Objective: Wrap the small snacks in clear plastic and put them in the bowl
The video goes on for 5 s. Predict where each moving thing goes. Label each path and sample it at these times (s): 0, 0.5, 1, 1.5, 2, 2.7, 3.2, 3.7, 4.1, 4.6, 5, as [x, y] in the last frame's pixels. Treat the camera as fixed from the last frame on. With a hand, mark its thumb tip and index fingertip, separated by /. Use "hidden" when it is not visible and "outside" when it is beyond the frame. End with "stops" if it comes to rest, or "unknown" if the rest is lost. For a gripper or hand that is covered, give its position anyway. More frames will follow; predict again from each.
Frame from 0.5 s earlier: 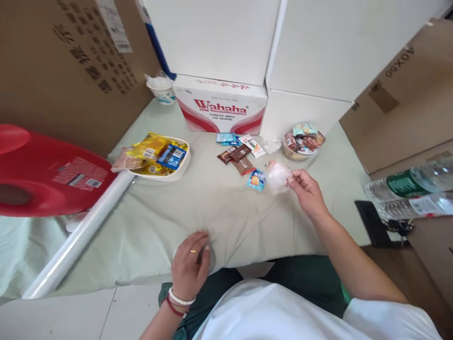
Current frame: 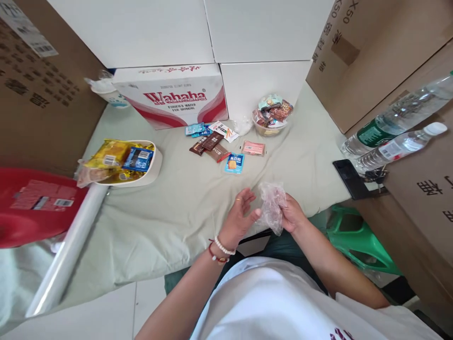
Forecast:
clear plastic wrap sheet: [272, 206] [249, 204] [248, 211] [237, 217] [225, 207] [225, 212] [224, 211] stops
brown snack packet with red ends: [219, 153] [219, 153] [219, 153] [219, 153] [219, 153] [219, 153] [219, 153] [213, 153] [217, 188] [219, 203] [219, 203]
left hand: [259, 209]/[251, 198] [233, 206]/[230, 210] [238, 214]/[236, 211] [213, 200]/[213, 207] [217, 215]/[219, 203] [201, 217]/[211, 212] [203, 219]/[198, 199] stops
right hand: [269, 196]/[271, 197] [269, 197]/[269, 198] [243, 204]/[243, 207] [248, 201]/[251, 204] [241, 197]/[243, 199] [251, 199]/[251, 200] [259, 185]/[259, 188] [216, 162]/[217, 152] [230, 188]/[216, 184] [201, 136]/[201, 137] [233, 136]/[231, 136]

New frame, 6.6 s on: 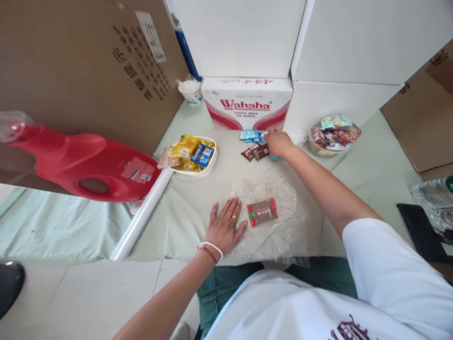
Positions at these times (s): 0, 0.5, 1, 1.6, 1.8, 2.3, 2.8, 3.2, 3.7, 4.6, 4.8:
clear plastic wrap sheet: [270, 222] [270, 222] [270, 222] [270, 222] [270, 222] [270, 222] [270, 222] [270, 222] [270, 222] [265, 221] [259, 220]
white snack packet: [274, 141] [274, 141] [274, 141] [274, 141] [274, 141] [270, 138] [263, 190] [260, 217] [253, 213] [262, 231] [260, 232]
light blue biscuit packet: [275, 156] [276, 155] [278, 153] [275, 154] [281, 159] [282, 166] stops
left hand: [245, 223]/[243, 202] [244, 223]/[242, 201] [244, 223]/[243, 201] [244, 223]/[243, 201] [244, 223]/[243, 201] [244, 223]/[243, 202] [246, 222]/[244, 201] [245, 222]/[243, 201] [244, 223]/[242, 202] [223, 239]/[235, 228] [222, 246]/[236, 233]
right hand: [267, 149]/[263, 142] [263, 160]/[257, 148] [273, 172]/[270, 172] [281, 158]/[276, 146] [281, 162]/[280, 155] [274, 145]/[278, 140] [268, 194]/[261, 184] [268, 225]/[259, 206] [259, 224]/[256, 203] [286, 257]/[277, 241] [276, 236]/[269, 222]

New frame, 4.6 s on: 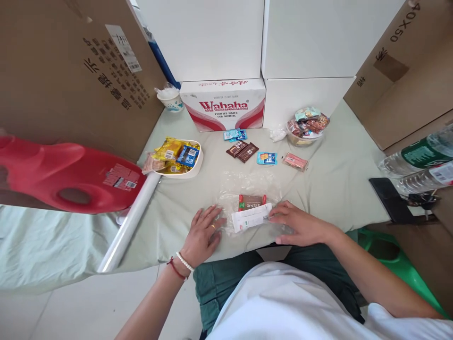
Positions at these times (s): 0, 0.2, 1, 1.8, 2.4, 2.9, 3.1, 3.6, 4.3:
clear plastic wrap sheet: [253, 208] [248, 208] [246, 204] [246, 196] [262, 195] [253, 203] [249, 204] [255, 200] [245, 201]
brown snack packet with red ends: [252, 201] [249, 202] [241, 214] hidden hidden hidden hidden hidden hidden
white snack packet: [251, 217] [250, 219] [251, 203] [252, 203] [256, 202] [245, 204] [246, 205] [252, 198] [244, 199]
left hand: [215, 233]/[226, 221] [215, 239]/[228, 225] [220, 224]/[224, 224] [208, 207]/[207, 201] [237, 203]/[242, 197] [227, 201]/[224, 198] [226, 202]/[221, 204] [257, 210]/[257, 202] [254, 217]/[258, 201]
right hand: [275, 236]/[266, 224] [265, 220]/[257, 209] [257, 217]/[256, 196] [274, 193]/[275, 198] [260, 178]/[259, 165] [251, 212]/[240, 214] [253, 214]/[241, 216] [263, 212]/[257, 211] [255, 198]/[254, 201]

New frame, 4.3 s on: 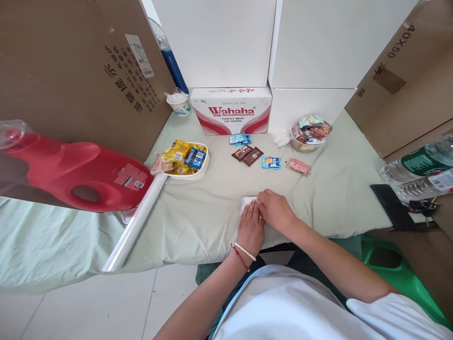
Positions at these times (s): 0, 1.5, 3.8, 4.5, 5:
clear plastic wrap sheet: [251, 203] [253, 208] [248, 209] [301, 191] [326, 198]
brown snack packet with red ends: hidden [253, 209] [248, 210] [301, 193] [325, 200]
white snack packet: [248, 202] [250, 200] [235, 202] [300, 183] [329, 189]
white square bowl: [185, 163] [185, 163] [185, 163] [187, 165] [234, 158]
bunch of mostly yellow snack packets: [179, 158] [179, 158] [179, 158] [180, 158] [228, 149]
left hand: [258, 220]/[263, 204] [258, 213]/[250, 203] [247, 205]/[239, 202] [190, 181]/[186, 173] [231, 168]/[226, 171]
right hand: [261, 201]/[260, 204] [257, 215]/[256, 211] [316, 156]/[310, 158] [298, 197]/[300, 189] [319, 202]/[320, 194]

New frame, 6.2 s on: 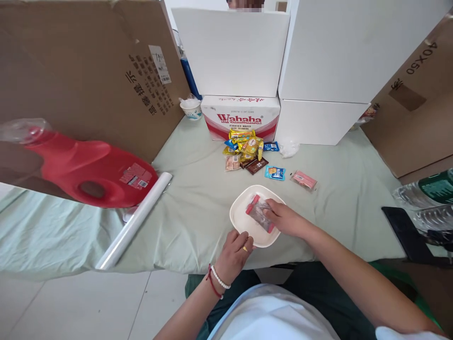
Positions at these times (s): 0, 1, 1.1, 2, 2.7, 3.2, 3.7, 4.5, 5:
clear plastic wrap sheet: [261, 213] [302, 179] [325, 164] [323, 152] stops
brown snack packet with red ends: [261, 213] [302, 179] [325, 164] [323, 152] stops
white square bowl: [256, 216] [302, 184] [325, 166] [322, 154] stops
clear plastic wrap sheet: [289, 148] [289, 148] [289, 148] [292, 184] [282, 230] [279, 226] [269, 231] [260, 232] [275, 220]
left hand: [252, 244]/[254, 245] [221, 236]/[224, 228] [220, 236]/[224, 228] [219, 237]/[221, 231] [276, 228]/[270, 224] [284, 234]/[261, 208] [252, 215]/[249, 219] [243, 213]/[248, 222] [245, 221]/[241, 229]
right hand: [264, 208]/[262, 209] [319, 213]/[306, 209] [333, 192]/[324, 190] [293, 181]/[290, 183] [303, 225]/[301, 230] [304, 225]/[297, 231] [298, 252]/[297, 246] [269, 235]/[267, 234] [281, 201]/[285, 203]

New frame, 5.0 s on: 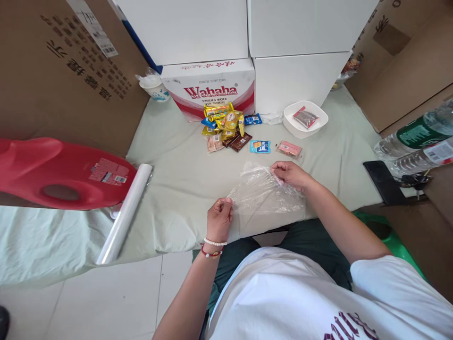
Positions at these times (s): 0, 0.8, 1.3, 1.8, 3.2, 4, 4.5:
clear plastic wrap sheet: [263, 192] [251, 204] [255, 193] [258, 196] [259, 192] [240, 196] [246, 195]
left hand: [233, 197]/[231, 205] [238, 212]/[243, 213] [236, 206]/[228, 218] [233, 212]/[244, 200] [229, 200]/[231, 196] [214, 216]/[213, 223] [230, 208]/[218, 214]
right hand: [267, 172]/[271, 174] [256, 194]/[255, 197] [268, 175]/[272, 176] [270, 169]/[273, 173] [256, 244]/[244, 243] [234, 212]/[224, 204] [237, 208]/[231, 199]

